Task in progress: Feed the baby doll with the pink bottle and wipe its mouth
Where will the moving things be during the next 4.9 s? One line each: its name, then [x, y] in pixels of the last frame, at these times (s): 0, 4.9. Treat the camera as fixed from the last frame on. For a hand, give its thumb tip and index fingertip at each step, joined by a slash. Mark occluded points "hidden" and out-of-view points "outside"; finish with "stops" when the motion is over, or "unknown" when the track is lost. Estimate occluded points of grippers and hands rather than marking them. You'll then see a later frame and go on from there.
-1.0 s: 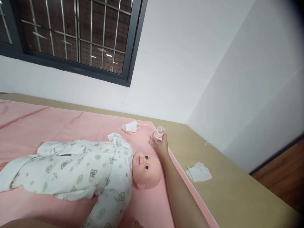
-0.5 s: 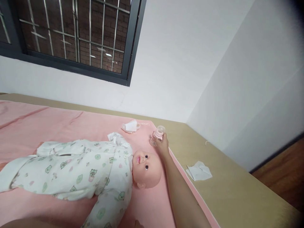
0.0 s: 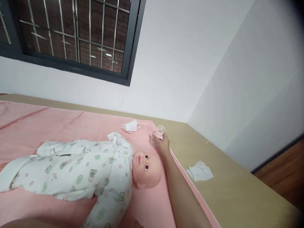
right hand: [154, 135]/[158, 134] [160, 131]/[159, 125]

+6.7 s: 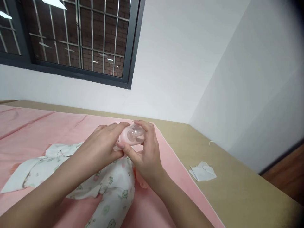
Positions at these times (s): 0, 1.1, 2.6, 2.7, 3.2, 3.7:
left hand: [121, 145]/[129, 130] [117, 150]/[119, 141] [115, 152]/[123, 142] [115, 153]/[123, 141] [114, 153]/[123, 141] [114, 153]/[125, 140]
right hand: [120, 142]/[132, 121] [128, 139]/[129, 119] [128, 141]/[126, 121] stops

